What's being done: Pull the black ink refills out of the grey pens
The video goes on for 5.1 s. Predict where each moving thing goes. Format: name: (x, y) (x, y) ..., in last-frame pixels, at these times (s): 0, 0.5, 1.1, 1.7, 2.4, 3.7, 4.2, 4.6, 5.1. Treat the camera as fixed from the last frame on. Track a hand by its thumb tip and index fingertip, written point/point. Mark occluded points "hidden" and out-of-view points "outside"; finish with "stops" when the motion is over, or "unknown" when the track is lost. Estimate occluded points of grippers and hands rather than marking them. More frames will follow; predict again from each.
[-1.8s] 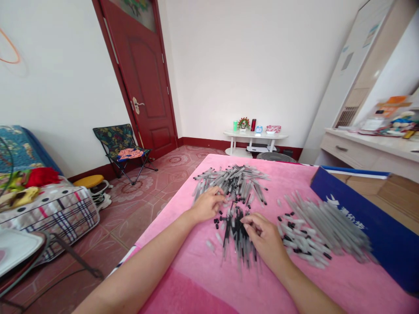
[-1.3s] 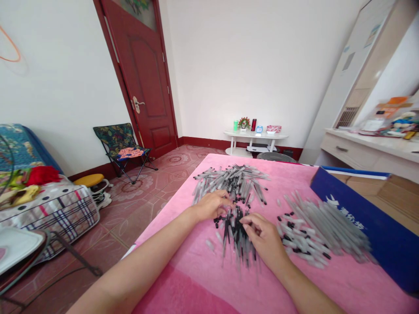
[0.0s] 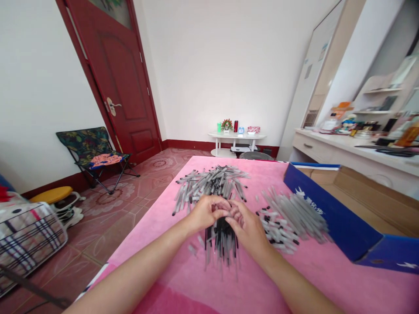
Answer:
left hand: (228, 212)/(231, 210) (185, 191)/(185, 189) (189, 211)/(185, 212) (190, 222)/(191, 222) unknown
right hand: (231, 217)/(228, 202) (263, 207)/(261, 206) (254, 210)/(251, 209) (224, 238)/(215, 235) (226, 229)/(218, 232) (214, 233)/(214, 227) (218, 228)/(219, 230) (270, 209)/(277, 211) (270, 203)/(268, 201)

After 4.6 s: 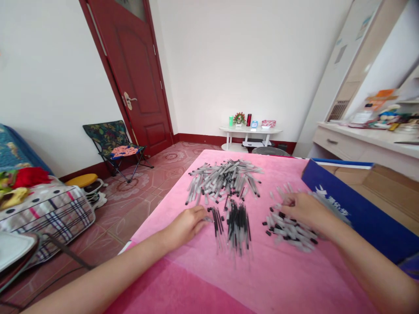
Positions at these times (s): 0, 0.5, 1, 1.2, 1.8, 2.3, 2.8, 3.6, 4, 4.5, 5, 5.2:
left hand: (208, 222)/(213, 221) (271, 210)/(269, 217) (229, 203)/(227, 208) (213, 218)/(213, 220) (221, 231)/(227, 227) (221, 224)/(223, 224) (223, 223)/(225, 217) (231, 203)/(233, 202) (222, 203)/(221, 200) (214, 212)/(212, 207) (227, 196)/(225, 199) (262, 190)/(262, 189)
right hand: (287, 206)/(294, 208) (287, 199)/(286, 197) (267, 214)/(263, 212) (249, 223)/(245, 219) (229, 215)/(230, 210) (259, 202)/(259, 199) (229, 203)/(229, 201) (271, 196)/(271, 189) (265, 198)/(262, 195) (254, 205)/(251, 206) (278, 187)/(274, 188) (282, 187)/(278, 188)

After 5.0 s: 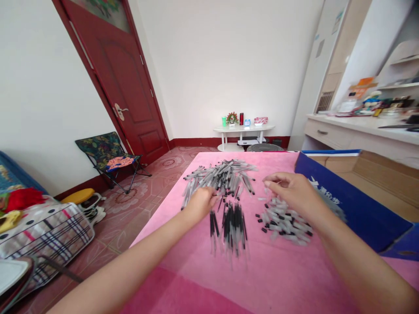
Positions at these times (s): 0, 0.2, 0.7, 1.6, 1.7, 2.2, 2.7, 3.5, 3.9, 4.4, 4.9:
bunch of black ink refills: (232, 225) (232, 225) (232, 225) (232, 225) (232, 225) (231, 227) (210, 228) (196, 226) (202, 221) stops
left hand: (220, 198)/(218, 201) (251, 188)/(252, 187) (198, 217)/(201, 218) (228, 205)/(231, 204) (231, 202)/(233, 200) (213, 217)/(211, 211) (211, 218)/(210, 211) (189, 275)/(198, 221) (201, 252)/(204, 220) (185, 211)/(186, 200) (182, 212)/(181, 209)
right hand: (266, 184)/(264, 185) (269, 184)/(266, 185) (252, 196)/(250, 200) (255, 197)/(253, 201) (255, 198)/(253, 202) (240, 223)/(239, 212) (210, 230)/(211, 216) (226, 223)/(222, 216) (226, 224)/(221, 218) (225, 226)/(221, 224) (225, 227)/(222, 229)

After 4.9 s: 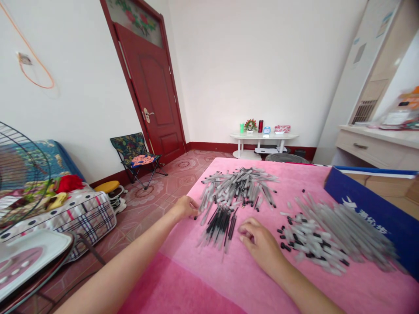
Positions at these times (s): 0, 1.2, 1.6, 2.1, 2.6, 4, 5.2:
grey pen: hidden (250, 189) (248, 189) (248, 190) (248, 188) (250, 191) (284, 200)
left hand: (200, 214)/(198, 211) (268, 200)/(270, 197) (267, 196)/(268, 198) (266, 196)/(266, 196) (266, 196)/(267, 196) (264, 193)/(264, 200) (270, 201)/(272, 194)
right hand: (244, 237)/(240, 238) (279, 202)/(278, 217) (279, 202)/(279, 216) (280, 201)/(280, 211) (276, 203)/(279, 209) (276, 209)/(280, 215) (303, 190)/(301, 197)

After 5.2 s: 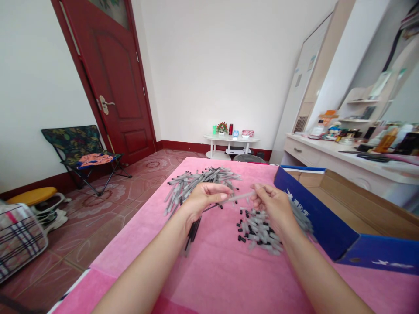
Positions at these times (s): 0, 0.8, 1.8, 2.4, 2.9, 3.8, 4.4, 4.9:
grey pen: (240, 196) (246, 189) (231, 185) (190, 168) (211, 175) (242, 205) (290, 193) (296, 204)
black ink refill: (209, 208) (209, 184) hidden hidden hidden hidden hidden hidden
left hand: (228, 198)/(231, 191) (216, 182)/(220, 184) (240, 187)/(243, 184) (197, 168)/(198, 168) (215, 176)/(217, 177) (242, 210)/(238, 216) (215, 190)/(217, 186) (196, 195)/(194, 196)
right hand: (255, 186)/(253, 193) (268, 183)/(268, 190) (248, 189)/(246, 192) (258, 193)/(260, 200) (259, 208)/(259, 210) (248, 196)/(246, 195) (297, 197)/(300, 199) (299, 202)/(301, 201)

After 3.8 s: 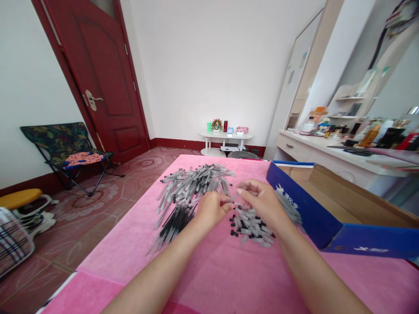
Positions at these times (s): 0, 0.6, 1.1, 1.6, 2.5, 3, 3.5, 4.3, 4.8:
grey pen: (234, 201) (281, 188) (286, 198) hidden hidden hidden hidden hidden hidden
grey pen: hidden hidden hidden hidden (223, 176) (219, 189) (212, 180) (203, 169) (229, 187)
left hand: (234, 206)/(231, 212) (208, 186)/(210, 183) (189, 193)/(187, 193) (196, 196)/(190, 197) (226, 188)/(227, 184) (223, 185)/(222, 185) (219, 183)/(219, 182) (209, 174)/(211, 174) (219, 194)/(221, 198)
right hand: (240, 191)/(238, 190) (287, 191)/(290, 193) (289, 196)/(291, 195) (270, 188)/(272, 188) (226, 198)/(227, 204) (225, 200)/(230, 213) (227, 193)/(223, 205) (230, 210)/(238, 218) (244, 184)/(242, 186)

